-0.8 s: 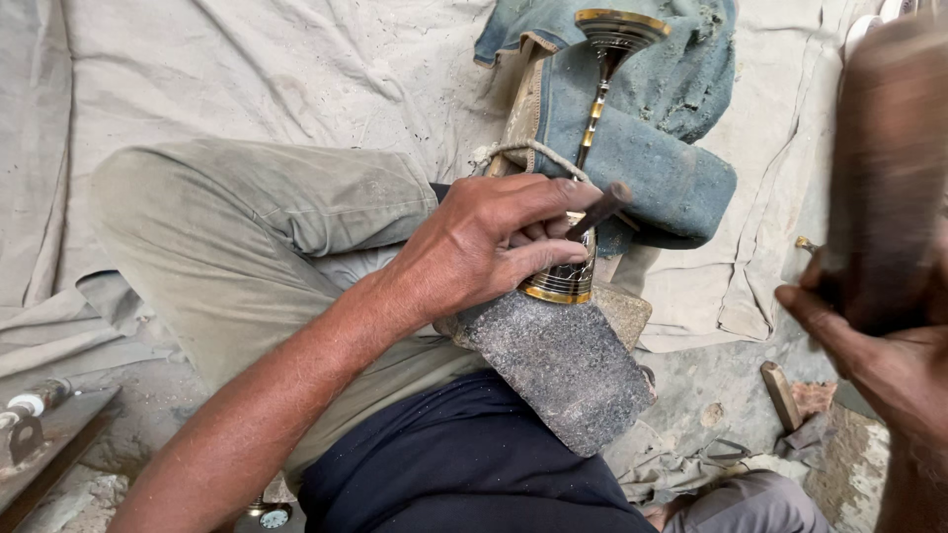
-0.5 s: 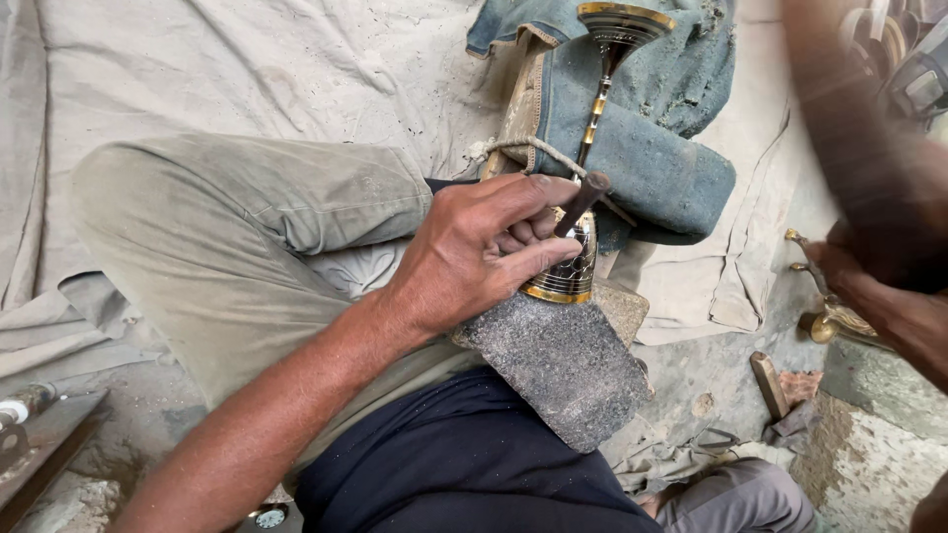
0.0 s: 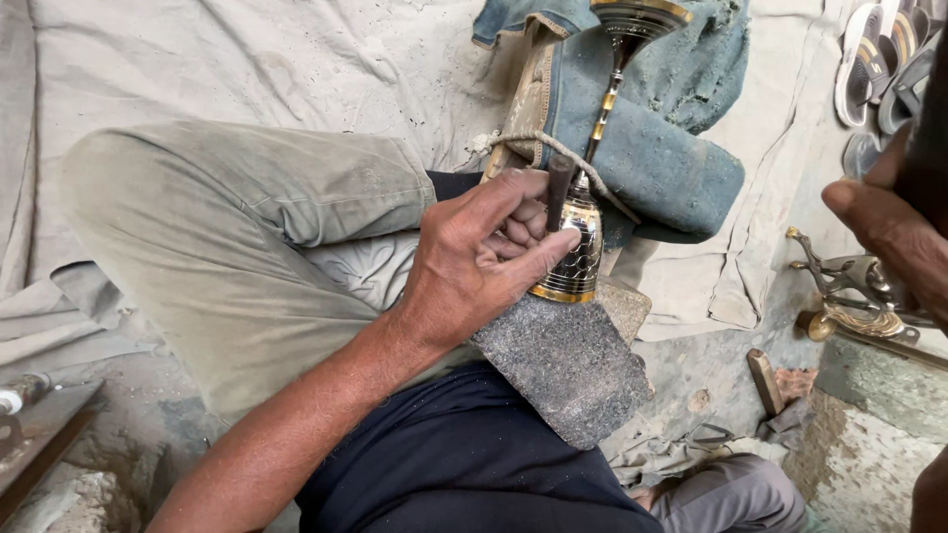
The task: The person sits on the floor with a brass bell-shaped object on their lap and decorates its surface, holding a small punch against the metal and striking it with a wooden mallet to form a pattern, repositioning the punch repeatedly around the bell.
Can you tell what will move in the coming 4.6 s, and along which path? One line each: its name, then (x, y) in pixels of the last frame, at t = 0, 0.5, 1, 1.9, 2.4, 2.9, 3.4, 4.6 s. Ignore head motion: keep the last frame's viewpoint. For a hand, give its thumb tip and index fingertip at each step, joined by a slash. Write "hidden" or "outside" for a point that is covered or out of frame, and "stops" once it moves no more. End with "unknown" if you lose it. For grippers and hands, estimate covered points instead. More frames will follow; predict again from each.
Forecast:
wooden mallet: (930, 141) (749, 214) (732, 127) (676, 168) (788, 163) (763, 165) (844, 144) (691, 143)
small steel punch: (558, 192) (590, 216) (525, 208) (512, 220) (587, 143) (637, 173) (626, 170) (580, 175)
left hand: (569, 244)/(554, 194) (582, 260)/(584, 193) (566, 243)/(534, 230) (539, 251)/(519, 212) (591, 204)/(595, 140) (611, 228)/(645, 152) (605, 221)/(628, 151) (583, 226)/(573, 163)
right hand: (820, 205)/(860, 202) (794, 282)/(800, 224) (791, 237)/(801, 164) (655, 279)/(654, 233) (714, 270)/(748, 235) (765, 247)/(802, 173) (764, 247)/(787, 209) (770, 185)/(757, 129)

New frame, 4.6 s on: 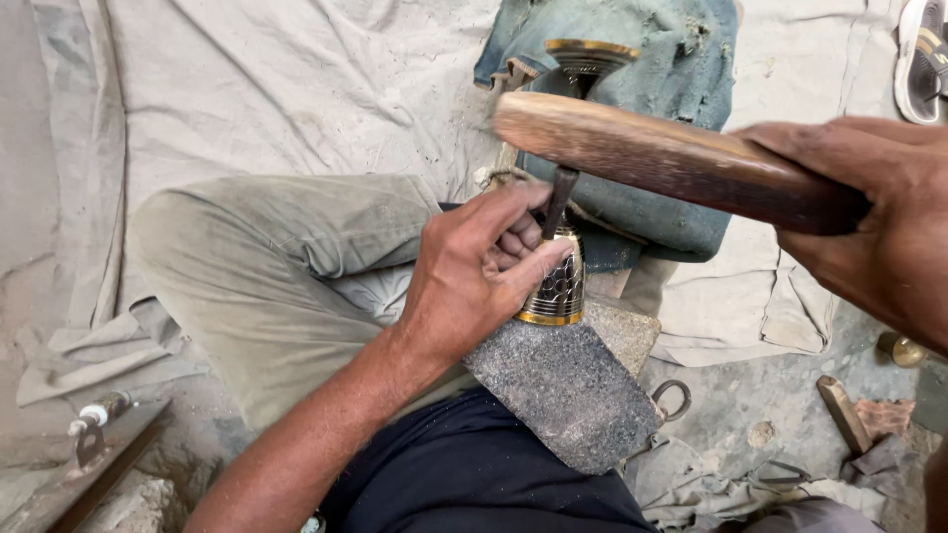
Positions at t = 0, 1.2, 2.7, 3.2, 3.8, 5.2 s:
wooden mallet: (681, 163) (668, 80) (615, 228) (737, 254) (777, 187) (691, 343)
small steel punch: (557, 203) (522, 229) (472, 256) (583, 204) (609, 190) (642, 293)
left hand: (564, 252)/(549, 193) (552, 261)/(524, 229) (489, 280)/(482, 250) (576, 250)/(583, 204) (593, 242)/(606, 182) (602, 285)/(638, 275)
right hand: (771, 199)/(747, 144) (751, 180)/(737, 112) (602, 331)/(598, 244) (673, 333)/(695, 279) (703, 264)/(718, 233) (662, 374)/(675, 371)

